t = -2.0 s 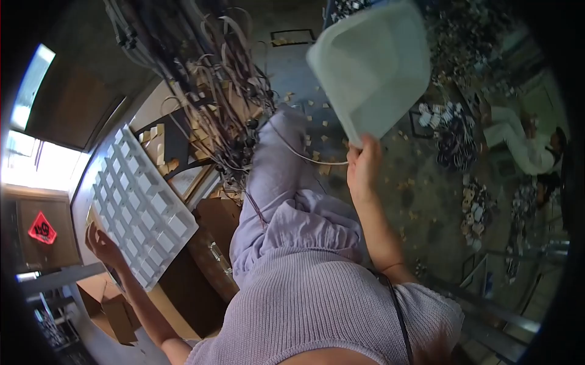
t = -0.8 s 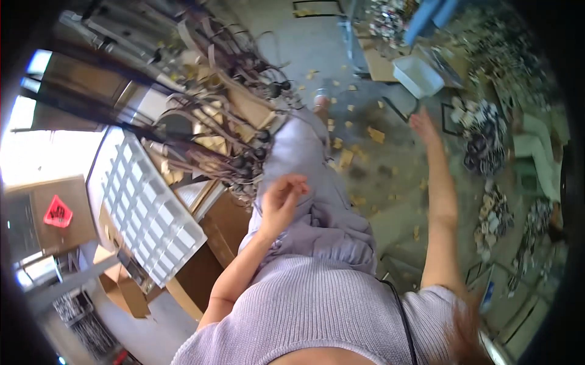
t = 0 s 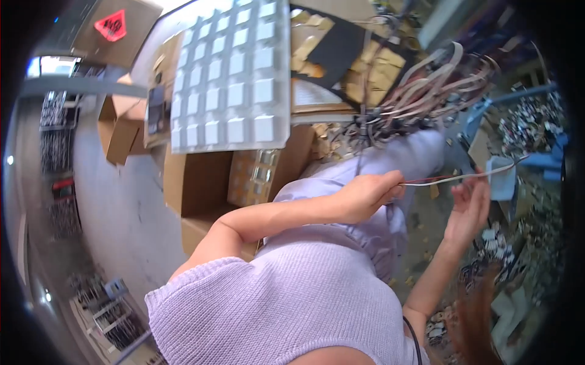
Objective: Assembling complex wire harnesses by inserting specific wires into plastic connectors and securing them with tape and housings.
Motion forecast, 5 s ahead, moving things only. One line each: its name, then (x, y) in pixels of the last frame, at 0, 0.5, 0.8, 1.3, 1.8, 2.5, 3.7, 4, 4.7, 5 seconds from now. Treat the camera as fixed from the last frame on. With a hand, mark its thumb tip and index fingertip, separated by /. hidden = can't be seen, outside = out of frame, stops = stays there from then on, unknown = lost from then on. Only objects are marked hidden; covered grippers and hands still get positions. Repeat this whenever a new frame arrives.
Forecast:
red and white wire harness: (448, 180) (406, 169) (356, 149) (439, 174) (445, 165) (442, 178) (456, 197) (436, 190) (462, 195) (462, 192)
white housing with yellow rim: (264, 129) (269, 125) (268, 125) (285, 129) (335, 154) (351, 158) (384, 199) (444, 183) (441, 190) (440, 193)
left hand: (397, 192)/(396, 191) (282, 125)/(259, 123) (277, 124)/(256, 127) (314, 150)/(271, 106) (348, 173)/(338, 146) (358, 178)/(352, 154) (377, 202)/(385, 189) (379, 182)/(385, 171) (392, 188)/(391, 182) (392, 194)/(395, 183)
right hand: (483, 185)/(476, 175) (330, 147)/(330, 156) (293, 119)/(286, 129) (373, 126)/(362, 107) (365, 156)/(363, 145) (375, 157)/(376, 155) (378, 222)/(402, 169) (429, 203)/(452, 169) (409, 195)/(411, 195) (411, 198)/(413, 199)

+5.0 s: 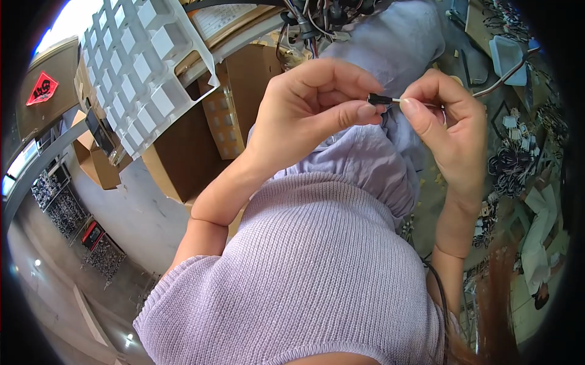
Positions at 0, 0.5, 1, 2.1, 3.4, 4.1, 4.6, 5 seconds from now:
red and white wire harness: (487, 89) (486, 92) (486, 95) (432, 125) (309, 32) (325, 36) (318, 33) (384, 2)
white housing with yellow rim: (449, 91) (451, 102) (451, 105) hidden (332, 42) (342, 38) (349, 35) (350, 35)
black foam square: hidden hidden hidden hidden hidden outside outside (266, 38)
left hand: (371, 107)/(372, 88) (369, 119)/(370, 102) (307, 54)/(419, 110) (337, 125)/(400, 124) (265, 38)/(262, 32) (277, 40)/(274, 35) (273, 48)/(270, 42) (265, 59)/(257, 54)
right hand: (406, 105)/(409, 104) (407, 115)/(410, 113) (390, 133)/(399, 132) (436, 134)/(436, 122) outside outside outside (264, 24)/(271, 16)

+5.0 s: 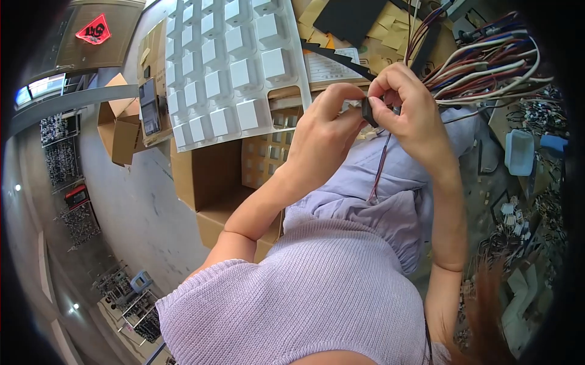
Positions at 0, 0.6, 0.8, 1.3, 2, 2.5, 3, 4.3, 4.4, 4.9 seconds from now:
red and white wire harness: (454, 120) (398, 140) (403, 158) (476, 125) (475, 133) (469, 139) (436, 155) (459, 203) (462, 205) (403, 99)
white housing with yellow rim: (420, 130) (423, 132) (434, 161) (431, 164) (424, 184) (414, 187) (405, 189) (380, 252) (378, 258) (391, 160)
black foam square: (369, 111) (457, 152) (403, 185) (402, 180) (405, 162) (399, 155) (344, 233) (393, 243) (395, 250) (398, 124)
left hand: (359, 126)/(357, 120) (367, 150)/(365, 145) (381, 165)/(376, 158) (389, 176)/(383, 163) (400, 181)/(405, 150) (390, 162)/(391, 145) (395, 176)/(410, 180) (387, 262)/(397, 249) (378, 264)/(391, 251) (403, 149)/(405, 133)
right hand: (374, 101)/(380, 96) (472, 146)/(478, 136) (423, 177)/(424, 168) (413, 169)/(409, 161) (414, 163)/(420, 151) (403, 167)/(411, 149) (364, 231)/(362, 222) (401, 247)/(407, 241) (403, 245)/(409, 243) (375, 228)/(379, 213)

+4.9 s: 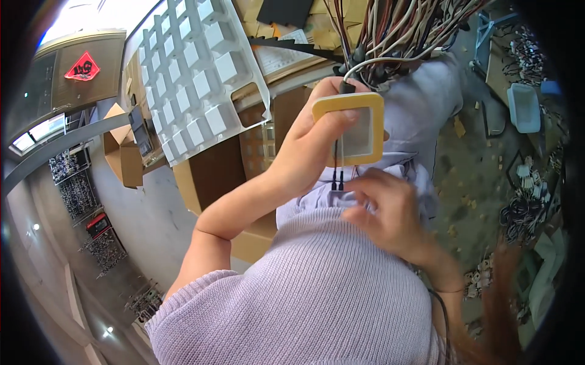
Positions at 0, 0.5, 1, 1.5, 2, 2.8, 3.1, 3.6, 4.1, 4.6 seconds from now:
red and white wire harness: (366, 64) (378, 72) (434, 173) (354, 40) (127, 128) (322, 4) stops
white housing with yellow rim: (349, 129) (367, 127) (323, 178) (321, 209) (315, 197) hidden hidden hidden hidden hidden
black foam square: (346, 88) (340, 139) (335, 177) (336, 215) hidden hidden hidden hidden hidden hidden
red and white wire harness: hidden hidden hidden hidden outside (467, 132) (421, 124) (326, 54) (331, 62) (463, 121)
white housing with yellow rim: (217, 120) (217, 120) (217, 120) (217, 120) (217, 120) (217, 120) (217, 120) (225, 113) (192, 149) (315, 176)
left hand: (356, 113)/(362, 95) (370, 105)/(380, 111) (316, 206)/(342, 160) (445, 199)/(460, 27) (65, 176)/(76, 133) (362, 147)/(364, 151) (317, 159)/(313, 152) (238, 104)/(215, 111) (201, 144)/(182, 137) (319, 126)/(338, 136)
right hand: (346, 207)/(355, 190) (349, 191)/(350, 185) (457, 184)/(424, 157) (338, 182)/(346, 181) unknown

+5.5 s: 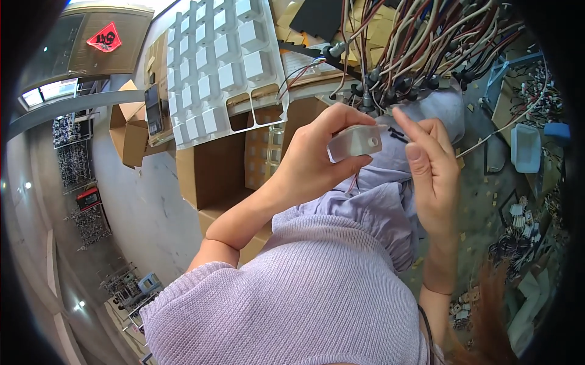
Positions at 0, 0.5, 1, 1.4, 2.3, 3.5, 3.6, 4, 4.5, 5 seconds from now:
red and white wire harness: (475, 146) (473, 144) (479, 143) (392, 157) (466, 131) (414, 156) (419, 160) (420, 167) (446, 111) (479, 115)
white housing with yellow rim: (356, 142) (362, 154) (368, 159) (415, 167) (442, 145) (433, 181) (436, 176) (444, 159) (397, 132) (407, 146)
left hand: (368, 162)/(370, 125) (366, 168)/(380, 135) (372, 160)/(379, 140) (368, 160)/(367, 155) (390, 152)/(395, 145) (365, 147)/(412, 155) (364, 146)/(409, 155) (366, 200)/(396, 162) (364, 135)/(363, 122) (383, 146)/(385, 149)
right hand: (402, 148)/(399, 117) (395, 155)/(394, 148) (399, 163)/(407, 142) (424, 182)/(435, 125) (417, 162)/(419, 165) (433, 166)/(432, 158) (436, 170)/(434, 160) (415, 168)/(417, 167) (273, 95)/(258, 78) (312, 16)/(312, 11)

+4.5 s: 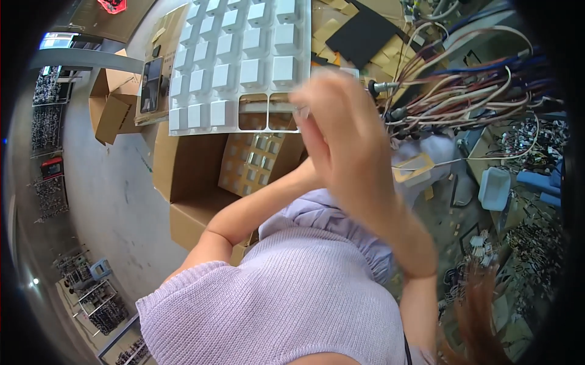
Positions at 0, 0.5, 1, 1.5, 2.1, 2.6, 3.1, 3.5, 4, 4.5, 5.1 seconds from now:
red and white wire harness: (452, 162) (476, 170) (430, 184) (426, 187) (473, 164) (464, 163) (459, 166) (457, 162) (467, 164) (477, 177) (470, 188)
white housing with yellow rim: (413, 170) (414, 184) (427, 185) (426, 187) hidden hidden (445, 160) (424, 165) (429, 169) (415, 200) hidden
black foam square: hidden hidden hidden (352, 59) (432, 160) (348, 40) (357, 50) (411, 186) (411, 176) (415, 172) hidden
black foam strip: hidden hidden hidden hidden (398, 186) (335, 64) (344, 61) (344, 61) (344, 61) (344, 61) hidden
left hand: (380, 164)/(380, 151) (388, 176)/(389, 178) (395, 183)/(396, 184) (397, 183)/(397, 184) (391, 169)/(388, 169) (395, 174)/(392, 178) (392, 173)/(391, 176) (399, 177)/(393, 177) (401, 180)/(396, 179) (409, 182)/(409, 151) (392, 165)/(407, 153)
right hand: (326, 109)/(325, 89) (352, 36)/(354, 32) (343, 32)/(345, 35) (357, 51)/(362, 47) (438, 167)/(435, 146) (346, 52)/(349, 33) (360, 65)/(365, 49) (419, 185)/(428, 177) (412, 180)/(439, 165) (413, 182)/(423, 174) (406, 181)/(419, 163)

